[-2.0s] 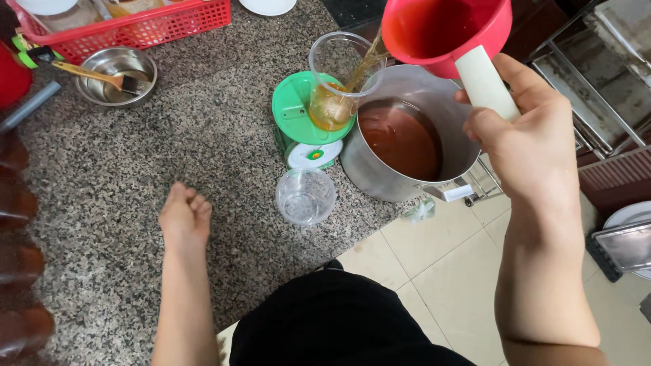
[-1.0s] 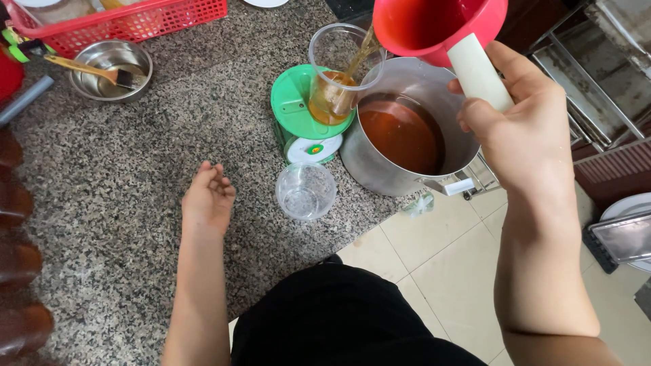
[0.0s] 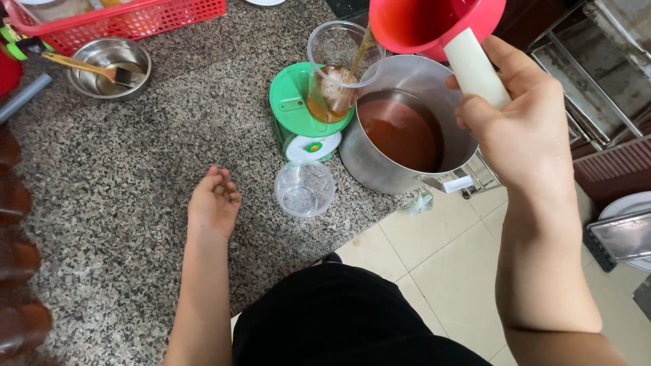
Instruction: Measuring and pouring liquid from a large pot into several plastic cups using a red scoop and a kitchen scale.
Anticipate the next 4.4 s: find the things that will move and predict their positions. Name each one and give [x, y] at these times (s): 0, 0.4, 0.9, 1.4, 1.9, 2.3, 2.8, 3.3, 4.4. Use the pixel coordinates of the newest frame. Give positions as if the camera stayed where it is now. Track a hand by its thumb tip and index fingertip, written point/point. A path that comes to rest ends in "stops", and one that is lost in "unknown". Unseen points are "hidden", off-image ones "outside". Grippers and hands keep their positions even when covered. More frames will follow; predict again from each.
red scoop with white handle: [439, 24] [438, 23] [432, 27] [429, 92] [426, 120] [398, 127] [377, 165] [391, 156] [401, 168]
clear plastic cup: [340, 71] [340, 71] [340, 71] [340, 71] [344, 85] [228, 147] [21, 308] outside outside
left hand: [218, 177]/[216, 169] [217, 177]/[215, 170] [216, 179]/[214, 173] [254, 139]/[258, 130] [289, 85]/[269, 63] [185, 135]/[173, 113] [26, 287]/[9, 274] outside [98, 234]/[97, 229]
right hand: [468, 100]/[473, 34] [469, 98]/[474, 33] [479, 96]/[479, 37] [478, 135]/[463, 114] [443, 153]/[438, 142] [421, 143]/[412, 135] [404, 155]/[401, 156] [420, 161]/[430, 168] [445, 189]/[431, 185]

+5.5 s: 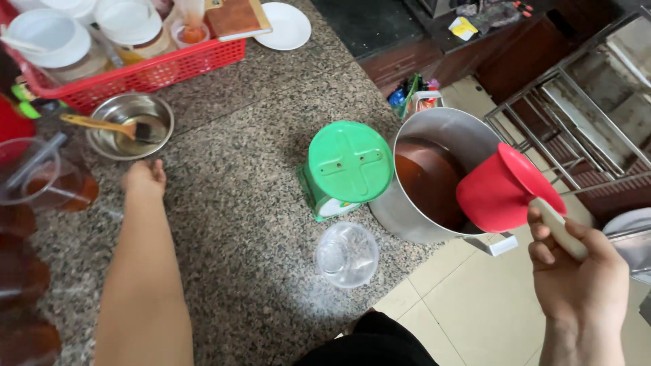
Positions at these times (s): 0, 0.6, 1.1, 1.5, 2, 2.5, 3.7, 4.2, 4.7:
red scoop with white handle: [507, 190] [493, 177] [474, 163] [452, 165] [434, 176] [409, 185] [564, 224] [649, 224] [632, 185]
clear plastic cup: [346, 255] [346, 255] [346, 255] [346, 255] [322, 284] [334, 333] outside [551, 355] [547, 305]
small steel bowl with basting brush: [129, 126] [156, 116] [221, 64] outside stops
left hand: [149, 158]/[151, 157] [170, 152]/[141, 144] [229, 125]/[206, 114] [253, 149]/[250, 143] [294, 256]/[280, 236] [276, 286]/[270, 274] [337, 305]/[333, 294] [371, 176]/[364, 175] [391, 165]/[383, 173]
right hand: [575, 226]/[552, 211] [551, 209]/[529, 195] [526, 201]/[506, 185] [497, 198]/[480, 180] [439, 224]/[441, 190] [436, 228]/[430, 224] [609, 322]/[577, 284] outside/[639, 305] [635, 299]/[610, 277]

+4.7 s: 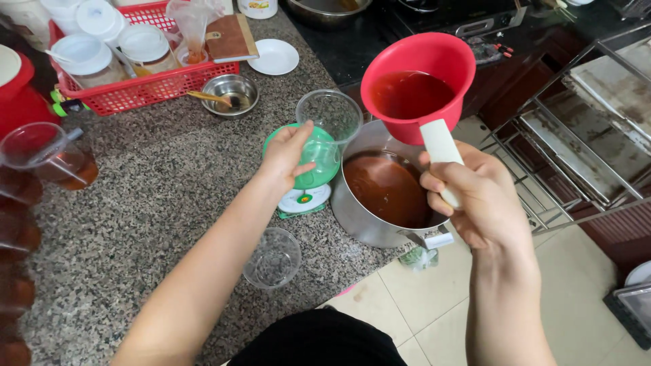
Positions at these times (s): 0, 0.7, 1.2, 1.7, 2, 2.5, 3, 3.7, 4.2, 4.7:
red scoop with white handle: [417, 88] [422, 82] [423, 83] [427, 84] [429, 86] [430, 85] [431, 84] [431, 84] [423, 85] [422, 97]
left hand: [310, 124]/[309, 134] [322, 126]/[325, 138] [278, 150]/[284, 150] [273, 152]/[278, 152] [273, 154]/[277, 154] [273, 154]/[277, 155] [273, 156]/[276, 156] [274, 157]/[278, 158] [272, 159]/[275, 160] [273, 150]/[279, 150]
right hand: [438, 169]/[426, 160] [431, 166]/[423, 152] [428, 157]/[422, 135] [430, 159]/[426, 123] [432, 156]/[431, 121] [433, 153]/[432, 117] [432, 153]/[432, 115] [434, 154]/[434, 114] [433, 150]/[428, 117] [453, 142]/[442, 132]

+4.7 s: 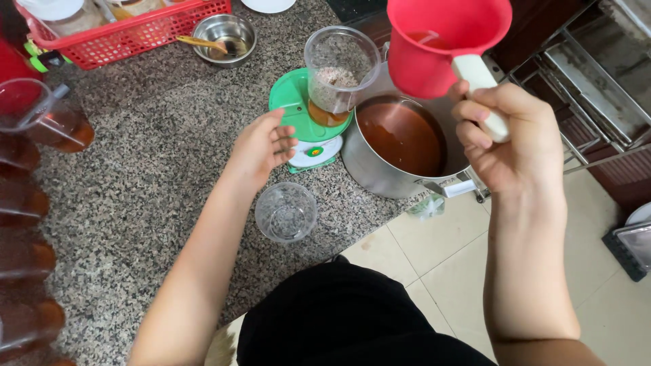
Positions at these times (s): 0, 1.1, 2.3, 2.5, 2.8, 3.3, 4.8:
red scoop with white handle: [446, 43] [415, 145] [419, 137] [410, 141] [419, 135] [468, 70] [403, 22]
clear plastic cup: [338, 75] [146, 137] [34, 197] stops
clear plastic cup: [286, 212] [286, 212] [286, 212] [232, 269] [250, 259] [318, 112] [320, 89]
left hand: [276, 115]/[282, 115] [146, 141]/[123, 126] [226, 193]/[228, 199] [286, 218]/[275, 204] [276, 203]/[270, 196] [296, 88]/[287, 97] [255, 160]/[240, 153]
right hand: [481, 95]/[467, 83] [443, 146]/[436, 142] [454, 142]/[448, 137] [443, 147]/[433, 141] [453, 156]/[444, 148] [470, 163]/[462, 136] [421, 141]/[429, 69]

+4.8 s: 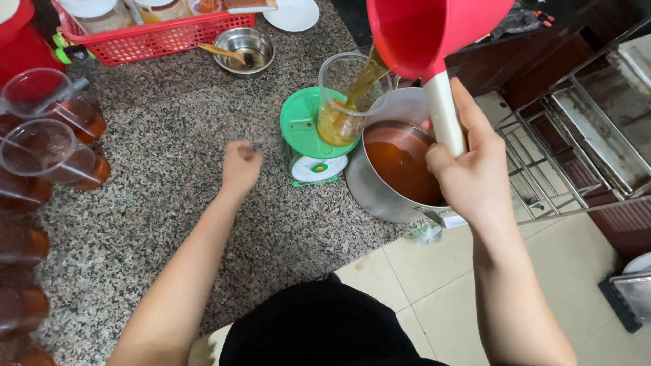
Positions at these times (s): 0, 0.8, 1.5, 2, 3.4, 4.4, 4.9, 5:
red scoop with white handle: [432, 30] [443, 33] [424, 140] [412, 140] [435, 38] stops
left hand: [261, 153]/[246, 145] [272, 219]/[248, 176] [267, 220]/[244, 175] stops
right hand: [437, 153]/[453, 80] [464, 147]/[464, 93] [426, 164]/[428, 170] [456, 172]/[443, 165] [470, 130]/[462, 78] [467, 124]/[467, 63] [466, 122]/[464, 59] [466, 122]/[462, 58]

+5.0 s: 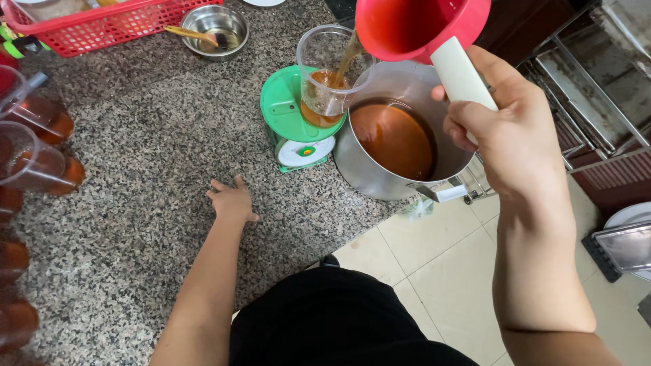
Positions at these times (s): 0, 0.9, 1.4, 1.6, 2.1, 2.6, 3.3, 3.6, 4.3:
red scoop with white handle: [422, 25] [421, 20] [500, 79] [487, 146] [432, 148] [383, 136] [324, 231] [299, 232] [299, 232]
clear plastic cup: [331, 75] [331, 75] [331, 75] [331, 75] [323, 115] [283, 124] [82, 298] [74, 278] [101, 243]
left hand: [258, 221]/[235, 176] [255, 223]/[232, 179] [263, 205]/[240, 179] [282, 152]/[273, 138] [307, 123]/[294, 113] [264, 129]/[246, 110] [70, 320]/[38, 307] [75, 297]/[44, 294] [105, 257]/[81, 260]
right hand: [457, 114]/[449, 46] [463, 104]/[451, 52] [469, 116]/[456, 118] [434, 141]/[427, 139] [392, 189]/[394, 186] [374, 205]/[389, 173] [376, 193]/[392, 158] [358, 200]/[378, 160] [354, 241]/[369, 206]

